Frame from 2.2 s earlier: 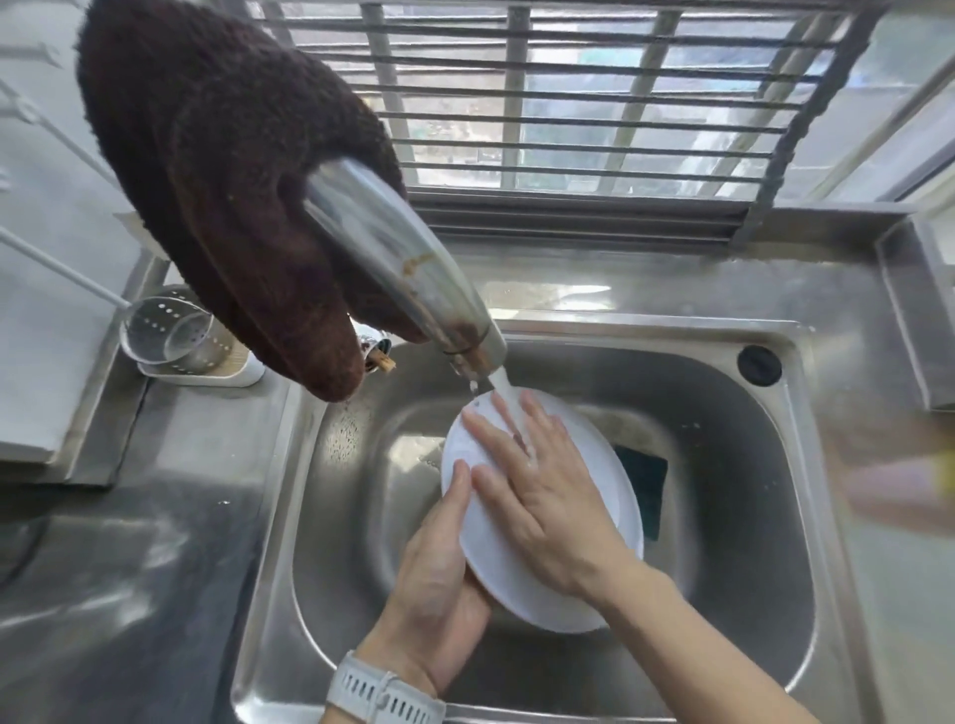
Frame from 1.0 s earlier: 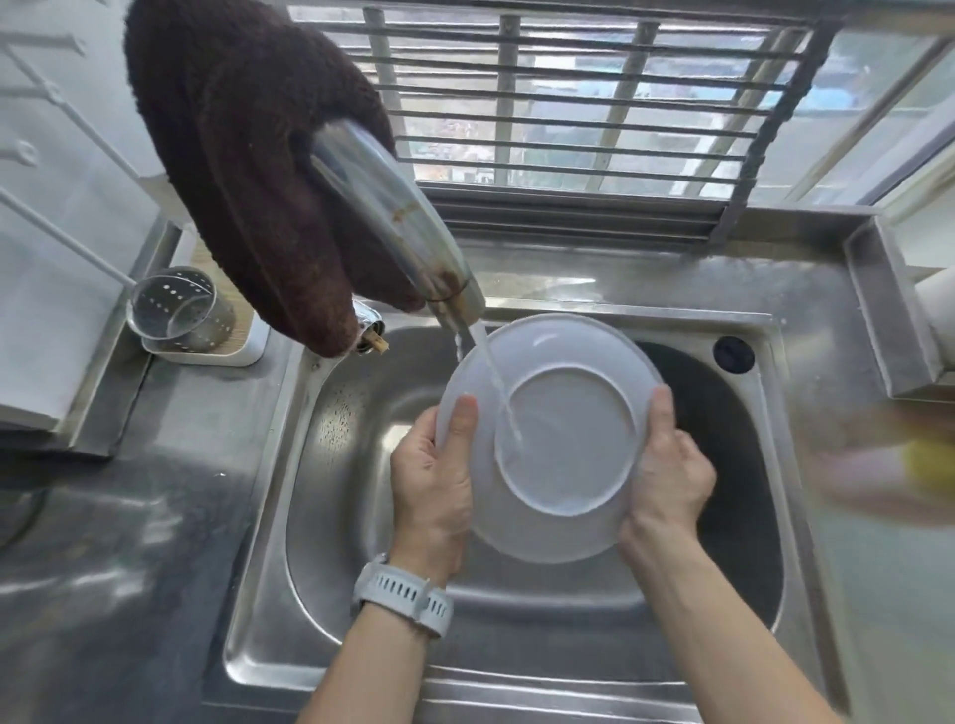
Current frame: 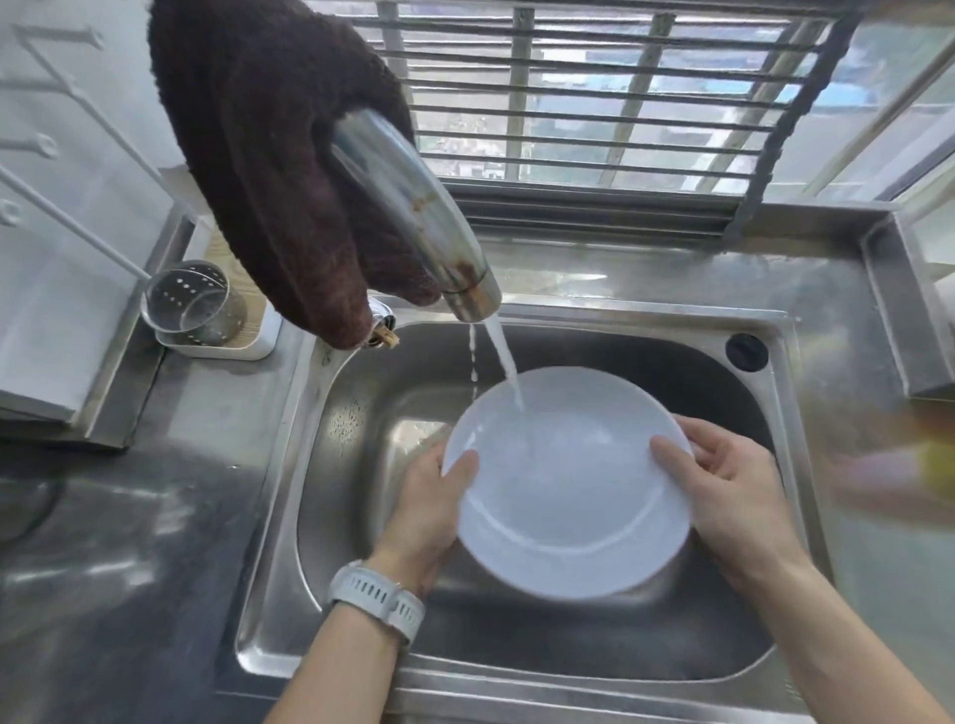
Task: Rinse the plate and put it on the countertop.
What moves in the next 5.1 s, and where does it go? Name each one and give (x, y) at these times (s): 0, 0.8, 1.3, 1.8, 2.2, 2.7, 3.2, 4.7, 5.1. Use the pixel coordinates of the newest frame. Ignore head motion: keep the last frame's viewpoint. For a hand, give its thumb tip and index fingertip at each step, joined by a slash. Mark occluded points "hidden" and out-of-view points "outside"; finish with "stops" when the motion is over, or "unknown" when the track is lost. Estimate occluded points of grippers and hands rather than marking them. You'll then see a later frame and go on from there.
white plate: (569, 482) (495, 502) (565, 473) (645, 535) hidden (696, 603) (674, 622) outside outside
left hand: (471, 452)/(482, 436) (388, 491)/(403, 509) (455, 472)/(448, 468) (456, 499)/(443, 519) unknown
right hand: (655, 441)/(644, 422) (593, 453)/(582, 448) (673, 463)/(672, 465) (821, 544)/(833, 548) unknown

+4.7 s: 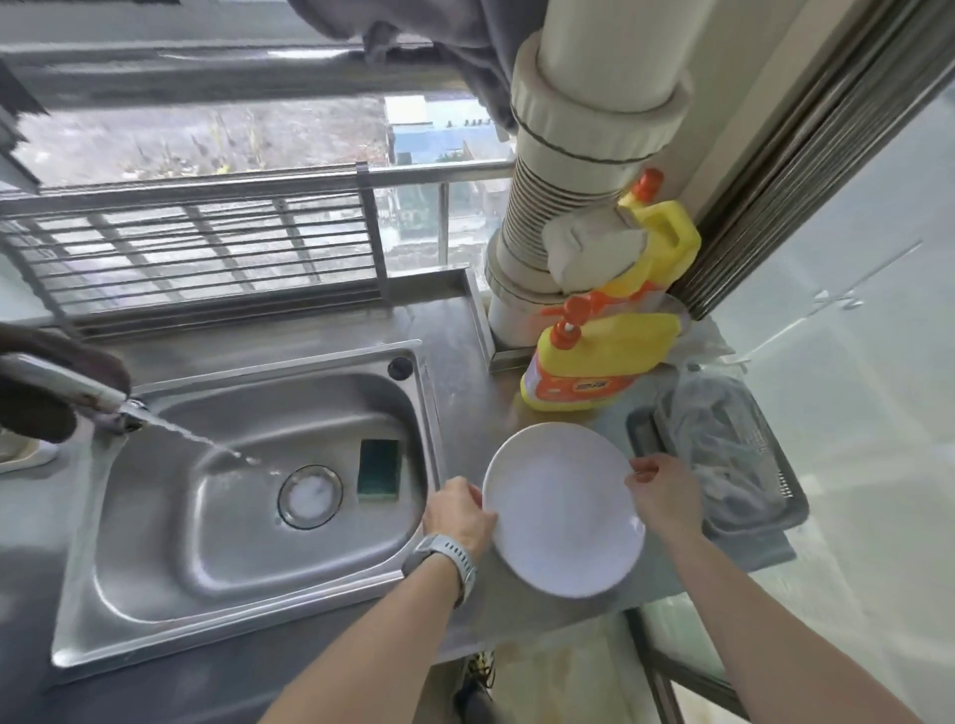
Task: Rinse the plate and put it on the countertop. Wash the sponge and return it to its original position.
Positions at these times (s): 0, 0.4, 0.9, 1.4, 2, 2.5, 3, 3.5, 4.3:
white plate: (564, 509) (551, 484) stops
green sponge: (379, 469) (379, 469) (379, 469) (364, 468) (363, 307) (368, 320) stops
yellow pump detergent bottle: (594, 361) (594, 361) (594, 361) (594, 361) (594, 361) (594, 361) (623, 356) (474, 334) (441, 275)
left hand: (486, 507)/(480, 499) (437, 455)/(424, 457) (257, 486)/(255, 489) (340, 484)/(339, 485) (319, 292)/(340, 314) (433, 311)/(443, 318) (592, 357)/(590, 326) (437, 283)/(415, 289) (410, 280)/(409, 273)
right hand: (633, 481)/(630, 470) (578, 433)/(582, 427) (329, 469)/(349, 437) (376, 486)/(366, 429) (330, 308)/(395, 302) (479, 330)/(502, 306) (667, 356)/(636, 313) (496, 316)/(511, 295) (423, 270)/(462, 260)

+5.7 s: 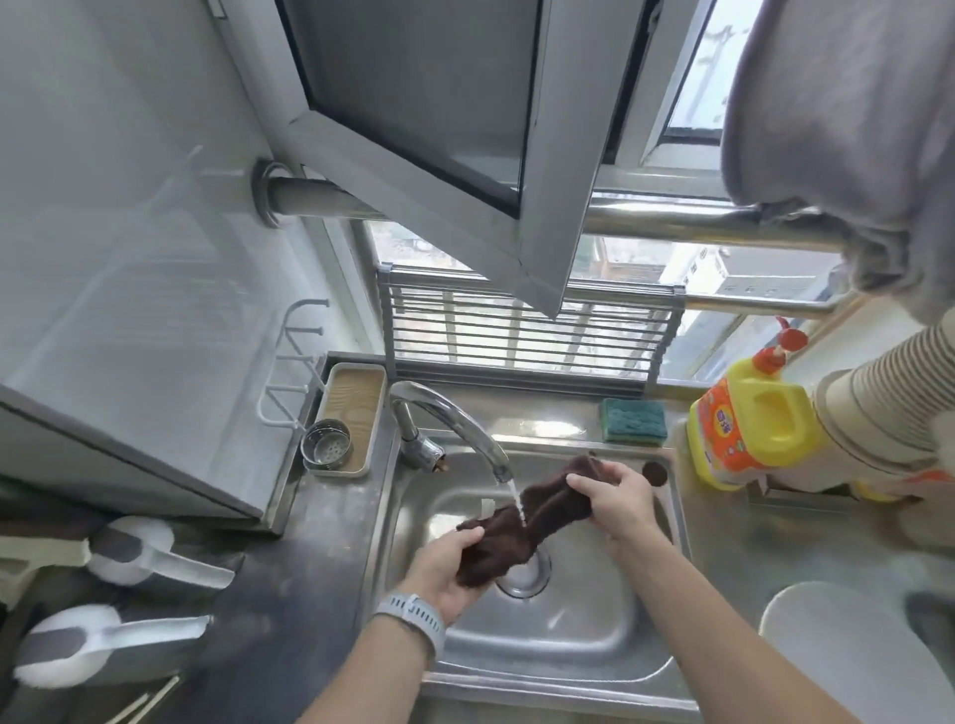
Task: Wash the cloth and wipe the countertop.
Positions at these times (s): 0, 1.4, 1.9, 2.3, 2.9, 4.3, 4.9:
dark brown cloth: (525, 524) (544, 517) (523, 554) hidden hidden (568, 559) (552, 562)
left hand: (487, 537)/(494, 538) (524, 510)/(526, 492) (509, 490)/(517, 482) (497, 527)/(500, 518) (526, 574)/(518, 564) (581, 534)/(594, 531) (564, 515)/(591, 545)
right hand: (567, 483)/(580, 469) (555, 489)/(537, 491) (508, 535)/(484, 556) (528, 556)/(536, 544) (526, 560)/(528, 535) (567, 510)/(568, 512) (593, 519)/(580, 539)

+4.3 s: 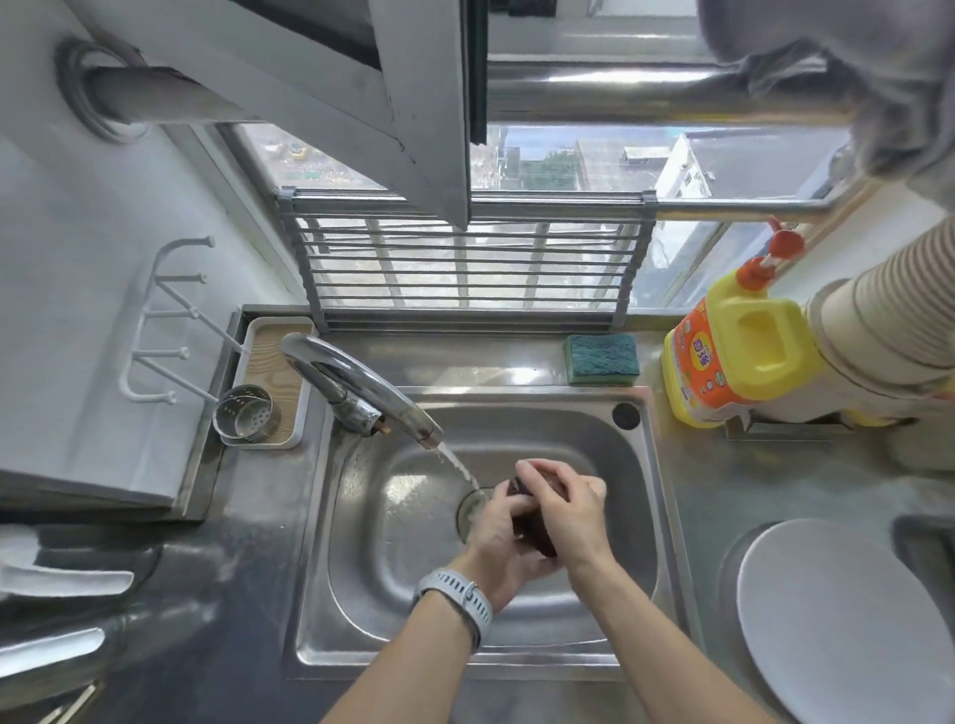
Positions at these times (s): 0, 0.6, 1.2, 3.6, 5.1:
white plate: (845, 627) (845, 627) (845, 627) outside outside
dark brown cloth: (534, 515) (534, 522) (534, 529) (815, 514) (862, 487)
left hand: (539, 494)/(554, 488) (521, 473)/(553, 502) (554, 521)/(524, 523) (787, 530)/(830, 490) (855, 507)/(866, 460)
right hand: (522, 469)/(524, 470) (554, 474)/(539, 498) (618, 543)/(610, 506) outside outside

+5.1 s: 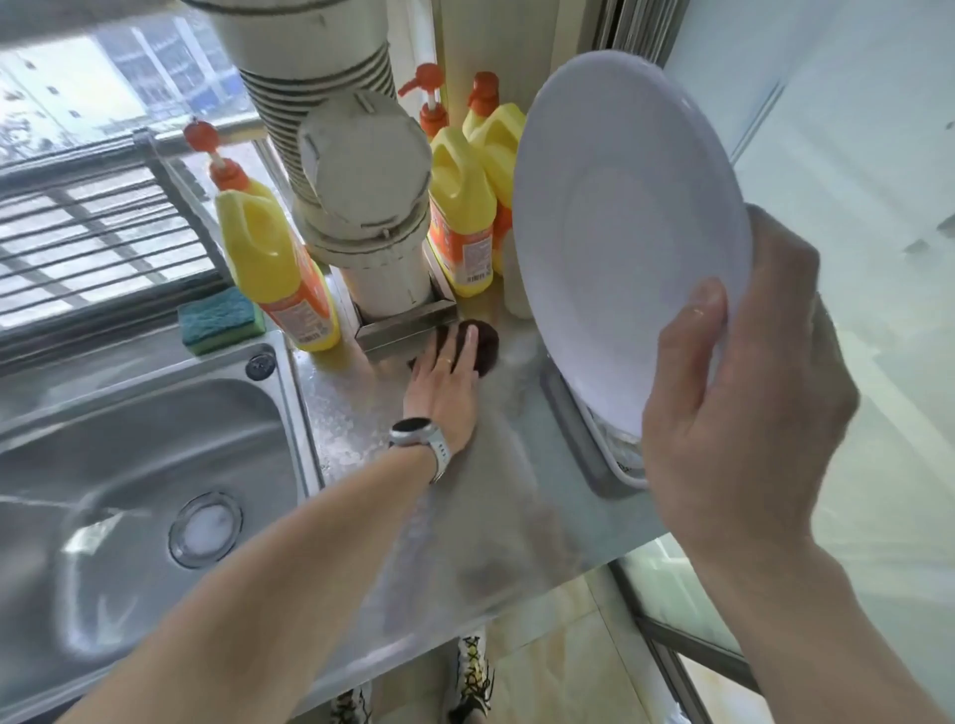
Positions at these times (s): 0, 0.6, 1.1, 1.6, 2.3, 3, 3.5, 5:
white plate: (631, 246) (634, 260) (563, 309) (486, 364) (599, 346) (461, 390) (463, 391) (485, 375)
dark brown cloth: (469, 348) (529, 394) (469, 467) (399, 552) (558, 494) (416, 542) (409, 549) (260, 609)
left hand: (468, 368)/(465, 322) (527, 420)/(533, 371) unknown
right hand: (725, 287)/(737, 225) (708, 320)/(727, 258) unknown

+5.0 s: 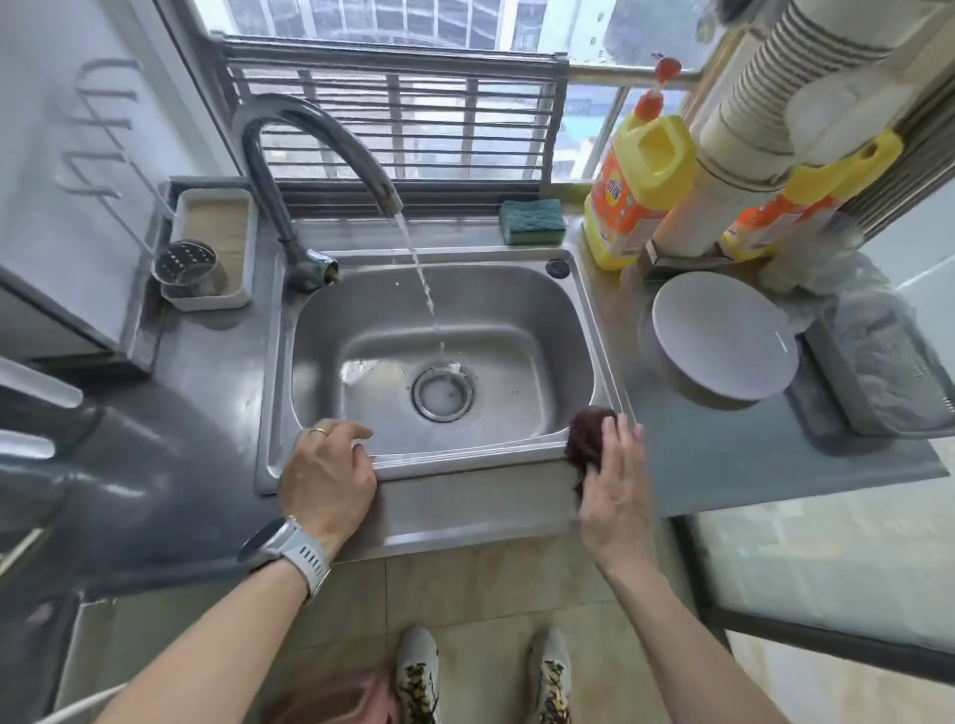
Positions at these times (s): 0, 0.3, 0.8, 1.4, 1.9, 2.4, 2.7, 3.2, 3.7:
dark brown cloth: (589, 439) (374, 463) (364, 460) (229, 455) (160, 398) (213, 426) (353, 442) (281, 351) (452, 403)
left hand: (353, 449)/(366, 437) (293, 449)/(313, 437) (194, 456)/(221, 427) (148, 442)/(168, 421) (94, 475)/(114, 435) (102, 456)/(125, 424) (196, 411)/(212, 382) (220, 355)/(233, 327) (310, 379)/(316, 368)
right hand: (595, 469)/(613, 424) (375, 499)/(372, 441) (365, 498)/(364, 444) (200, 518)/(165, 476) (176, 437)/(145, 391) (229, 471)/(201, 415) (354, 479)/(357, 430) (255, 385)/(270, 337) (455, 397)/(442, 411)

